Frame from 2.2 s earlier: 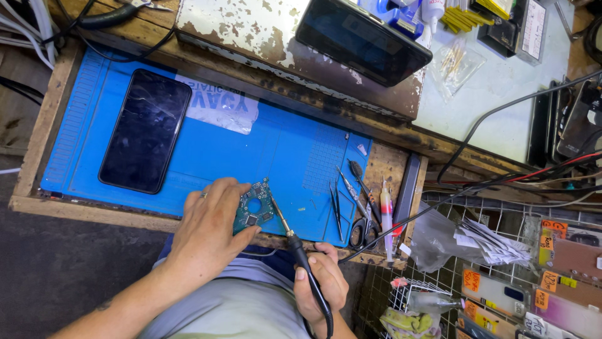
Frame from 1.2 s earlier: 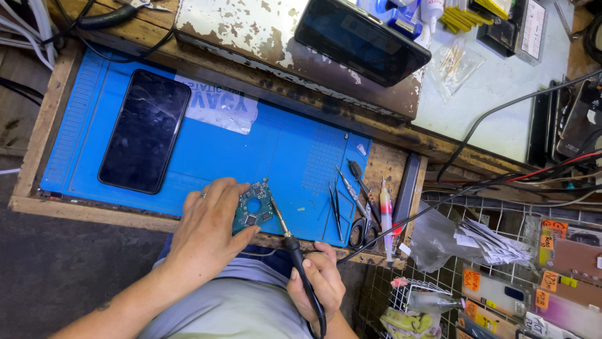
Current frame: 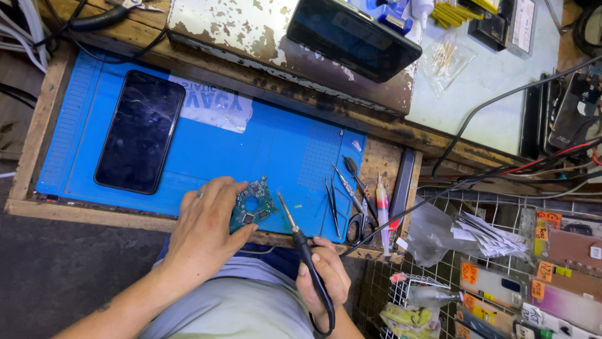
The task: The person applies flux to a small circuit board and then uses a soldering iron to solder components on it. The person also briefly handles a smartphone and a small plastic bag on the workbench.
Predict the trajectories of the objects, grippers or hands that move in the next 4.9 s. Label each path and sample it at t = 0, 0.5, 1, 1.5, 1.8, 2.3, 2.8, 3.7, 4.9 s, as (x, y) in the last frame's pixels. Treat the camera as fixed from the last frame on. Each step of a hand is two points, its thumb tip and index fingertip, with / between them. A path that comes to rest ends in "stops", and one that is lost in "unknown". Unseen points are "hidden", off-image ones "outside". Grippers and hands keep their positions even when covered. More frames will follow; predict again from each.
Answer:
right hand: (303, 264)/(315, 259) (295, 266)/(306, 260) (299, 264)/(308, 259) (294, 267)/(304, 259) (293, 267)/(303, 259) (296, 267)/(307, 260) (293, 266)/(304, 261) (298, 263)/(310, 259) (295, 258)/(307, 253)

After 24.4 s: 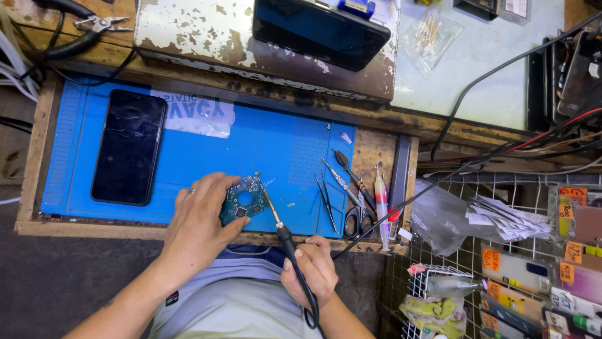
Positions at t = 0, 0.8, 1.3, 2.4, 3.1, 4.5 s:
black-handled soldering iron: (288, 244) (287, 243) (287, 242) (306, 259) (289, 257) (283, 258)
left hand: (244, 222)/(236, 179) (245, 221)/(239, 179) (245, 221)/(237, 179) (229, 214)/(227, 171) (235, 216)/(230, 169) (234, 218)/(231, 173)
right hand: (287, 259)/(297, 252) (285, 256)/(295, 250) (284, 255)/(295, 248) (301, 270)/(313, 261) (284, 261)/(295, 253) (277, 264)/(286, 256)

